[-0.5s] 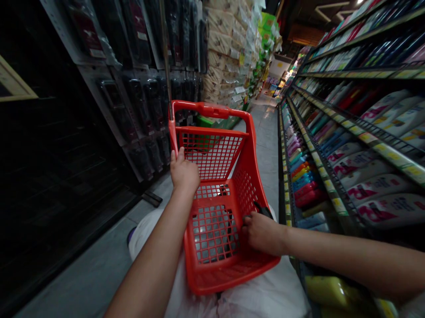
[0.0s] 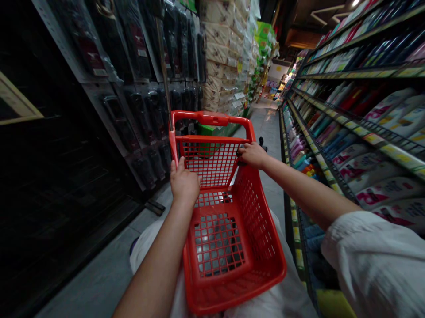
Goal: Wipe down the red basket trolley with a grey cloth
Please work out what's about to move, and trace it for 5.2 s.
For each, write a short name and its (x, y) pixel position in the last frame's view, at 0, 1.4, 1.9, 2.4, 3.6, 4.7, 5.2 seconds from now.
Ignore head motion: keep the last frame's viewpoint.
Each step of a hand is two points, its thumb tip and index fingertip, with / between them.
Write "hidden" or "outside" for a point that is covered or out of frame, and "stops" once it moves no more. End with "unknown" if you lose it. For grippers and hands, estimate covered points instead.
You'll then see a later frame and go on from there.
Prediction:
red basket trolley: (223, 210) (217, 208) (218, 210) (217, 207) (212, 196) (215, 182) (207, 171)
grey cloth: (242, 155) (237, 184) (238, 198) hidden (186, 275) (237, 187) (221, 188)
left hand: (200, 177)/(195, 178) (199, 177)/(194, 179) (201, 176)/(197, 179) (202, 176)/(197, 177) (196, 167)/(189, 169) (252, 235)/(235, 245) (217, 219)/(203, 229)
right hand: (241, 162)/(243, 164) (223, 198)/(223, 197) (226, 218)/(224, 214) unknown

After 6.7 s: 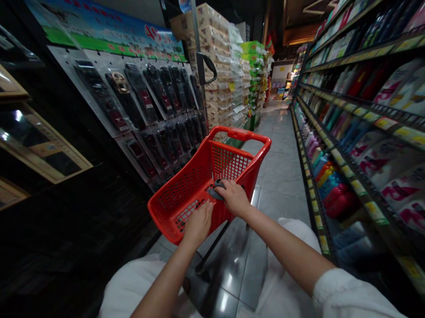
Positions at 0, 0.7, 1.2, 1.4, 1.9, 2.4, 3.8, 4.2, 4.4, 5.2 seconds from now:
red basket trolley: (207, 184) (213, 180) (205, 185) (204, 187) (209, 188) (210, 187) (212, 182) (224, 174) (230, 172) (232, 171)
grey cloth: (216, 190) (248, 163) (257, 153) (258, 157) (260, 160) (279, 139) (276, 151) (284, 152) (285, 152) (282, 155)
left hand: (208, 205)/(210, 204) (212, 198)/(211, 199) (193, 208)/(193, 209) (188, 208)/(188, 211) (238, 181)/(234, 191) (246, 183)/(237, 193) (243, 176)/(236, 186) (256, 168)/(247, 179) (261, 164)/(251, 174) (260, 164)/(252, 175)
right hand: (222, 193)/(217, 189) (253, 168)/(244, 165) (256, 158)/(254, 159) (260, 157)/(259, 160) (262, 163)/(256, 162) (279, 147)/(275, 137) (283, 137)/(273, 139) (284, 152)/(290, 144) (283, 156)/(289, 146) (275, 162)/(281, 151)

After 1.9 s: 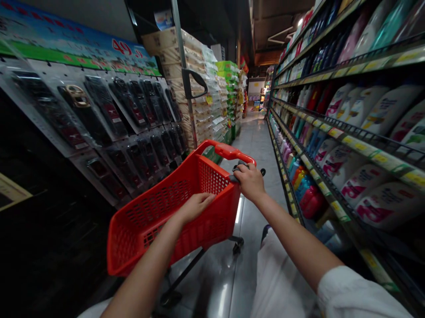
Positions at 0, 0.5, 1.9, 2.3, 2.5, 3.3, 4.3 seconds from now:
red basket trolley: (185, 208) (186, 207) (188, 201) (201, 191) (207, 188) stops
grey cloth: (236, 173) (253, 152) (251, 163) (260, 163) (260, 163) (258, 166) (245, 172)
left hand: (215, 198)/(213, 209) (223, 199)/(216, 210) (221, 191)/(214, 202) (233, 182)/(226, 193) (238, 177)/(230, 188) (237, 177)/(231, 188) (238, 174)/(231, 185)
right hand: (238, 176)/(234, 176) (254, 159)/(249, 150) (256, 149)/(248, 152) (259, 163)/(264, 155) (258, 167)/(264, 158) (252, 173)/(257, 162) (246, 180)/(245, 166)

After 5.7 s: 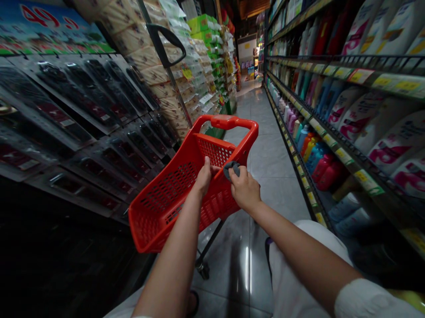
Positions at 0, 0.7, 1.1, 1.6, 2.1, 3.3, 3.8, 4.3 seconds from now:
red basket trolley: (194, 184) (198, 182) (198, 182) (197, 182) (197, 181) (197, 179) stops
grey cloth: (231, 170) (259, 154) (244, 172) (241, 164) (241, 164) (231, 171) (234, 174) (226, 181)
left hand: (208, 155)/(227, 171) (219, 157)/(228, 171) (228, 164)/(226, 175) (229, 162)/(226, 173) (229, 162)/(226, 173) (213, 181)/(213, 191) (215, 181)/(216, 192) (216, 176)/(213, 191)
right hand: (233, 181)/(228, 168) (256, 160)/(256, 144) (241, 175)/(246, 161) (238, 169)/(246, 155) (239, 178)/(244, 162) (230, 180)/(232, 165) (235, 174)/(237, 162) (226, 192)/(221, 178)

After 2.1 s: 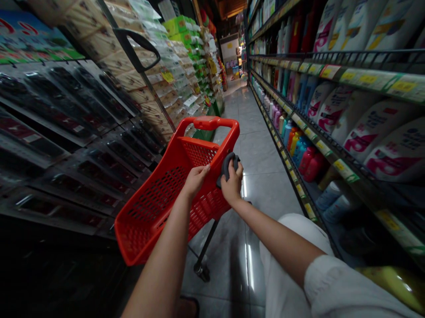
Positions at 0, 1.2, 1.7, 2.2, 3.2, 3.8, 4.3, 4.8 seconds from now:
grey cloth: (228, 166) (218, 174) (221, 177) (213, 185) (210, 190) (230, 185) (231, 171) (232, 168)
left hand: (212, 166)/(212, 177) (198, 187)/(201, 197) (201, 187)/(204, 198) (201, 182)/(200, 197) unknown
right hand: (226, 180)/(231, 163) (217, 183)/(219, 167) (223, 177)/(223, 165) (215, 196)/(209, 183) (219, 198)/(207, 188) (232, 181)/(233, 174) (229, 173)/(234, 162) (229, 175)/(230, 164)

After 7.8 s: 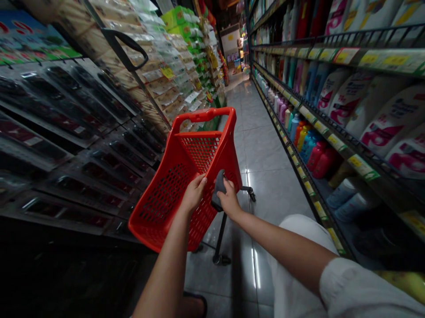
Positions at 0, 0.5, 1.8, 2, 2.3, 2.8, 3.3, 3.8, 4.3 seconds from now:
grey cloth: (218, 189) (223, 151) (218, 170) (227, 155) (220, 174) (210, 194) (217, 177) (211, 178) (210, 184)
left hand: (210, 177)/(213, 175) (210, 179)/(214, 177) (211, 182)/(217, 180) (214, 183)/(218, 180) (214, 179)/(218, 179) (208, 181)/(210, 181) (205, 186)/(209, 182) (197, 203)/(204, 197) (198, 201)/(203, 198)
right hand: (221, 191)/(220, 173) (227, 163)/(216, 149) (225, 182)/(218, 164) (229, 167)/(227, 150) (225, 182)/(218, 170) (215, 201)/(206, 191) (225, 184)/(216, 171) (217, 191)/(204, 177) (218, 195)/(204, 182)

